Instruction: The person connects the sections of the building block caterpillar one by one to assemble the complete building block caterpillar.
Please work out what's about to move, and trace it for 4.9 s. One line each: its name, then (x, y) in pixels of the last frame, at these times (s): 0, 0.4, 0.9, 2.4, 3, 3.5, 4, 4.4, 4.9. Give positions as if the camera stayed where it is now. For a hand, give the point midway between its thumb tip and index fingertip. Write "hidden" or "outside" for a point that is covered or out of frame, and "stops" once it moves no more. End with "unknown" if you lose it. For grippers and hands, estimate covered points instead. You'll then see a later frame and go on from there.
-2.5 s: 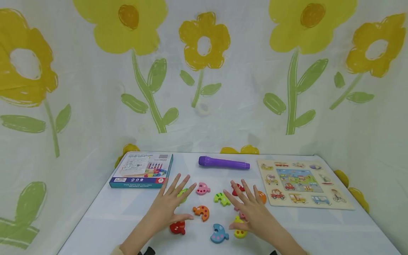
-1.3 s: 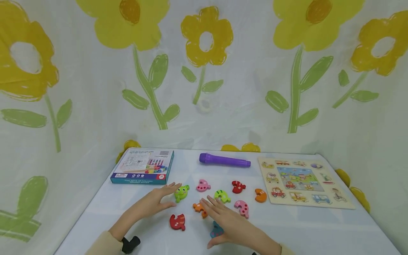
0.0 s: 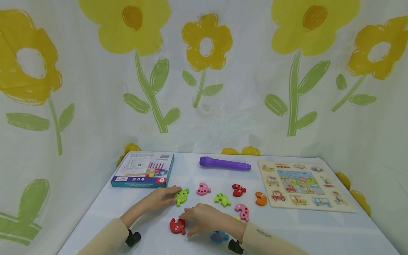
red caterpillar block: (178, 225) (178, 226) (177, 225) (181, 212) stops
right hand: (181, 229) (181, 228) (178, 229) (182, 215) (182, 212) (182, 212) (183, 213) (182, 215) (183, 212)

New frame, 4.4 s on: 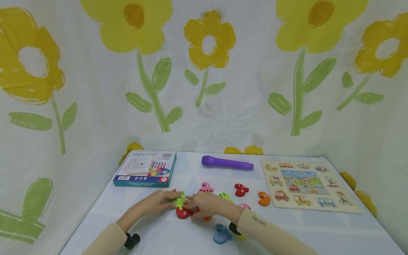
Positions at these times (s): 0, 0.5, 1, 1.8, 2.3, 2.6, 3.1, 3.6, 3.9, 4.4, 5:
orange dotted caterpillar block: (207, 217) (207, 217) (207, 217) (204, 212) (205, 212) (205, 211) (204, 210) (202, 209) (199, 208) (197, 208) (196, 209)
right hand: (184, 215) (186, 212) (196, 209) (203, 214) (203, 215) (203, 215) (201, 213) (200, 210) (196, 210) stops

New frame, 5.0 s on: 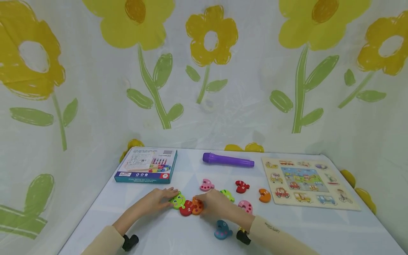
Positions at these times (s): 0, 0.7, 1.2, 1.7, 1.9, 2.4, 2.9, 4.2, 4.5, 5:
pink dotted caterpillar block: (207, 185) (207, 185) (207, 185) (207, 185) (206, 185) (206, 185) (206, 188) (206, 193) (205, 198) (202, 200)
left hand: (176, 200) (178, 202) (181, 201) (183, 203) stops
right hand: (195, 209) (206, 197) (207, 191) (205, 187) (204, 187) (203, 187) (202, 190) (204, 196) (203, 199) (201, 203)

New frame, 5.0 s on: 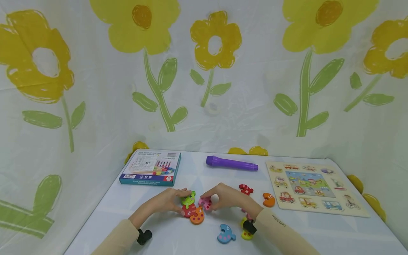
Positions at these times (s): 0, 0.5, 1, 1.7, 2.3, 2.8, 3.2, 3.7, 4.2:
right hand: (204, 205) (202, 208) (199, 210) (198, 211) (202, 207) (211, 205) (222, 205) (230, 204) (228, 203)

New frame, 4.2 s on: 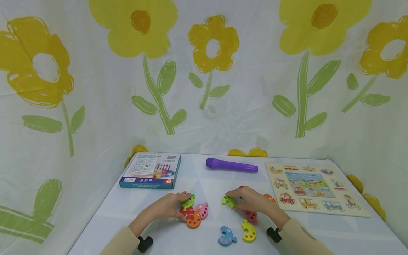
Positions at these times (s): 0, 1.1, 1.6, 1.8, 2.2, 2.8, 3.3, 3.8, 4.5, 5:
green striped caterpillar block: (229, 201) (224, 201) (220, 202) (218, 201) (215, 200) (211, 200) (209, 201) stops
right hand: (229, 204) (222, 204) (218, 204) (216, 204) (213, 203) (208, 204) (206, 205) stops

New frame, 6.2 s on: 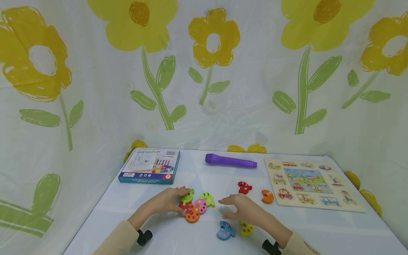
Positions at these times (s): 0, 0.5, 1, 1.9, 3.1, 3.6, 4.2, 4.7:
blue caterpillar block: (225, 231) (225, 231) (225, 231) (223, 227) (215, 206) stops
right hand: (218, 212) (222, 224) (223, 233) (220, 229) (213, 207) stops

